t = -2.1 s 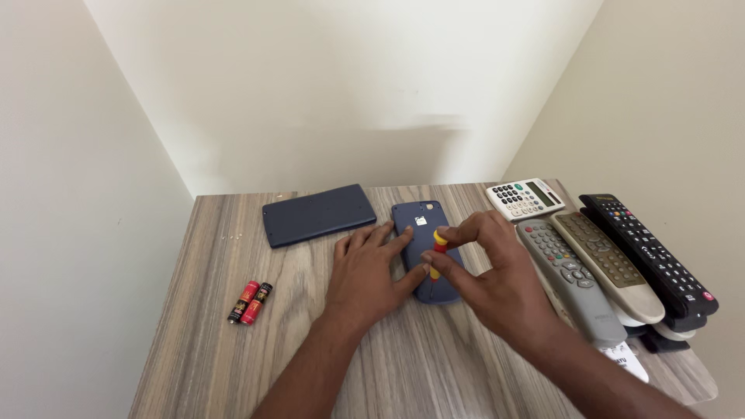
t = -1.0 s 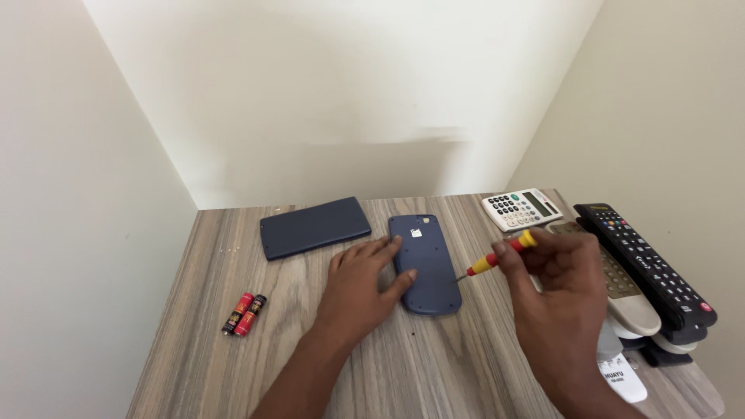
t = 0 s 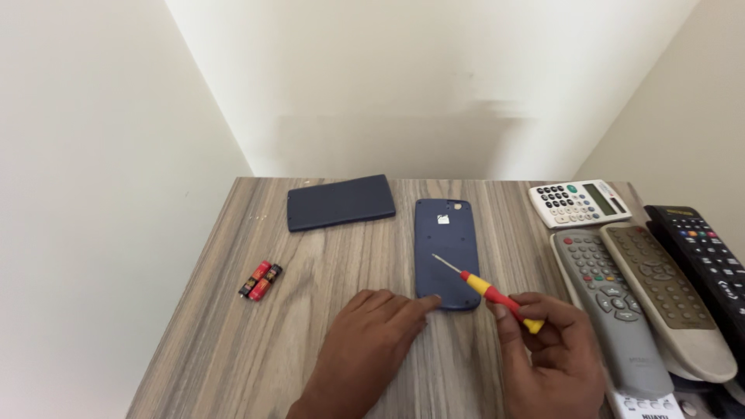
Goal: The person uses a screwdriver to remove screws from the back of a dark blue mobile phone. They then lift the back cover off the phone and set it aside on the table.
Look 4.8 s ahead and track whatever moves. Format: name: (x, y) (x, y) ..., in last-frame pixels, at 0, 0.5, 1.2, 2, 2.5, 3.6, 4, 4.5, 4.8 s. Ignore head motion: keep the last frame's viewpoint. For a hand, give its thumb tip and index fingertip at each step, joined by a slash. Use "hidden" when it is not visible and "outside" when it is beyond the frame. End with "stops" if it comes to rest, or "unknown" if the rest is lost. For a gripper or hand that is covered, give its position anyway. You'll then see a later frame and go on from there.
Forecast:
red and yellow screwdriver: (492, 296) (342, 290) (253, 286) (275, 292) stops
rectangular dark navy phone-like device: (341, 203) (341, 203) (341, 203) (341, 203) (334, 205) (325, 208) (315, 204) (301, 202) (301, 202)
left hand: (422, 326)/(431, 299) (275, 231)/(258, 197) (245, 229)/(238, 195) (264, 218)/(248, 187) (292, 230)/(274, 183) (291, 232)/(283, 176) (289, 228)/(287, 172) (299, 197)/(292, 179) (393, 213)/(400, 219)
right hand: (505, 316)/(524, 311) (354, 310)/(364, 307) (295, 293)/(312, 286) (418, 291)/(476, 269) (412, 297)/(465, 261) (412, 301)/(461, 267) (408, 303)/(467, 268) (423, 289)/(501, 266) (414, 300)/(497, 262)

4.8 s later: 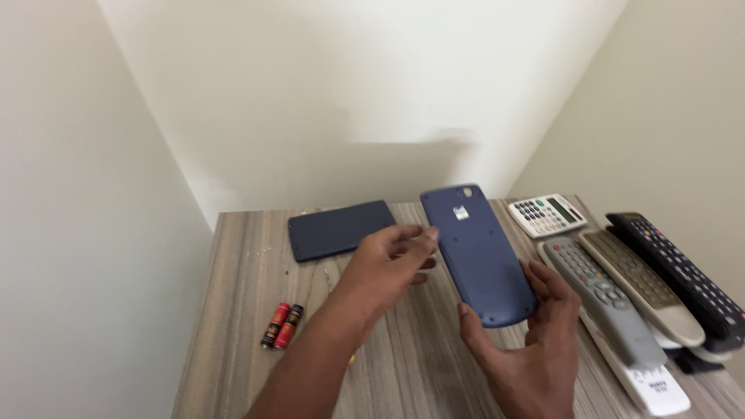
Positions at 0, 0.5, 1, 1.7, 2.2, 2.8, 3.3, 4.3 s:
red and yellow screwdriver: (350, 356) (350, 356) (350, 356) (350, 356) (350, 356) (350, 356) (346, 344) (337, 323)
rounded blue phone-like device with white sticker: (477, 255) (461, 266) (466, 232) (453, 220) (460, 221) stops
rectangular dark navy phone-like device: (342, 230) (342, 230) (342, 230) (348, 227) (366, 204) (425, 328) (413, 318) (413, 318)
left hand: (436, 231)/(433, 237) (439, 240)/(439, 228) (349, 211)/(333, 198) (356, 264)/(345, 203) (393, 206)/(322, 157) (437, 308)/(395, 312) (369, 312)/(359, 284) (295, 337)/(266, 313)
right hand: (463, 312)/(534, 266) (492, 291)/(485, 281) (470, 246)/(465, 252) (450, 235)/(446, 242) (476, 260)/(462, 270) (453, 338)/(449, 313) (447, 323)/(460, 324) (339, 360)/(367, 336)

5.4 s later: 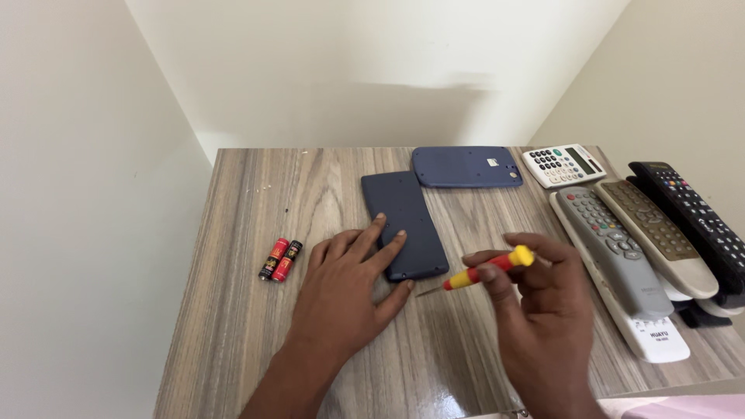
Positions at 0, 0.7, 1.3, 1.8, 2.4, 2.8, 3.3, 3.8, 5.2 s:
red and yellow screwdriver: (480, 272) (461, 271) (459, 270) (443, 261) (417, 242) (415, 239) (419, 241) (412, 237) (420, 288)
left hand: (408, 289)/(401, 234) (408, 290)/(400, 237) (408, 290)/(399, 237) (407, 289)/(400, 236) (408, 289)/(402, 233) (408, 290)/(400, 238) (409, 291)/(401, 240) (408, 291)/(401, 238) (400, 322)/(396, 240)
right hand: (491, 267)/(514, 239) (469, 275)/(493, 250) (465, 274)/(490, 246) (443, 271)/(456, 236) (430, 252)/(419, 220) (426, 238)/(424, 192) (416, 237)/(419, 214) (426, 237)/(413, 211) (417, 297)/(412, 281)

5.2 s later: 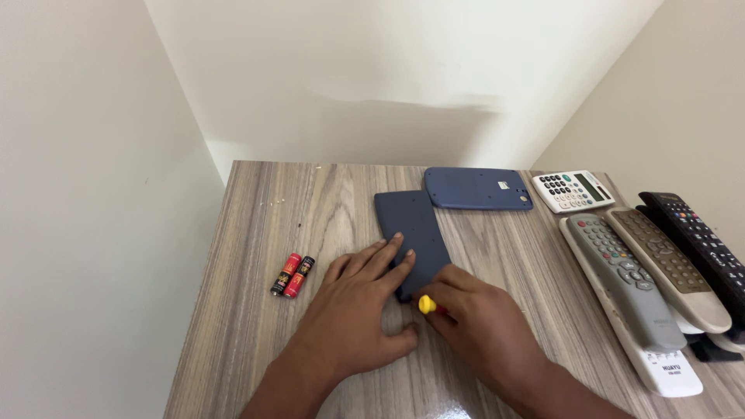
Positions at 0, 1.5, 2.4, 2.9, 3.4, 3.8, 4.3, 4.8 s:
red and yellow screwdriver: (435, 307) (434, 299) (445, 331) (525, 272) (520, 280) (508, 285) (501, 282) (483, 257)
left hand: (409, 339)/(408, 256) (412, 313)/(412, 258) (411, 311)/(410, 257) (413, 307)/(409, 259) (410, 302)/(407, 260) (413, 308)/(410, 258) (413, 306)/(409, 257) (404, 292)/(398, 242)
right hand: (427, 315)/(422, 298) (423, 314)/(425, 295) (438, 318)/(422, 286) (512, 276)/(493, 263) (535, 273)/(517, 254) (509, 290)/(506, 261) (499, 289)/(496, 260) (477, 265)/(499, 226)

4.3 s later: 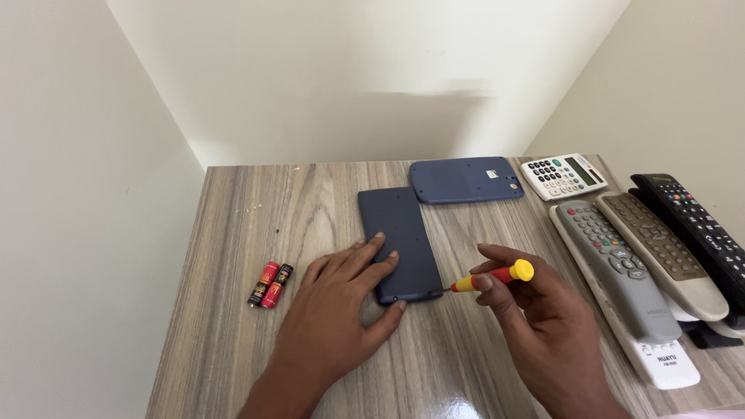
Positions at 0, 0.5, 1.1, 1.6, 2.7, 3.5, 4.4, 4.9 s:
red and yellow screwdriver: (488, 278) (466, 254) (430, 230) (426, 227) stops
rectangular dark navy phone-like device: (399, 244) (386, 234) (385, 230) stops
left hand: (399, 308)/(393, 257) (389, 294)/(381, 242) (415, 292)/(392, 230) (421, 291)/(400, 225) (420, 285)/(398, 221) stops
right hand: (485, 286)/(483, 255) (461, 263)/(482, 219) (416, 228)/(435, 192) (421, 227)/(438, 204) (415, 220)/(440, 192) (415, 222)/(444, 193) (411, 232)/(438, 184) (412, 222)/(433, 183)

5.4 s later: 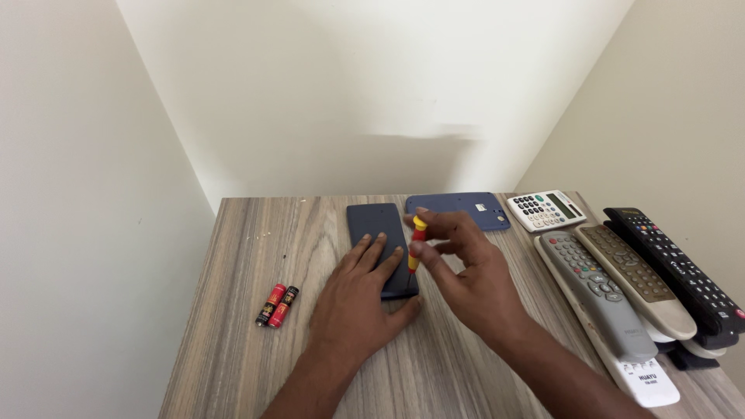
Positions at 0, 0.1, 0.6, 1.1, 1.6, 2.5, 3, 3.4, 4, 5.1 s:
right hand: (416, 249)/(421, 218) (408, 253)/(427, 219) (414, 241)/(429, 216) (414, 250)/(434, 222) (413, 240)/(431, 219) (416, 242)/(437, 218) (421, 249)/(429, 217) (416, 240)/(439, 228) (428, 243)/(432, 219) (422, 244)/(429, 227)

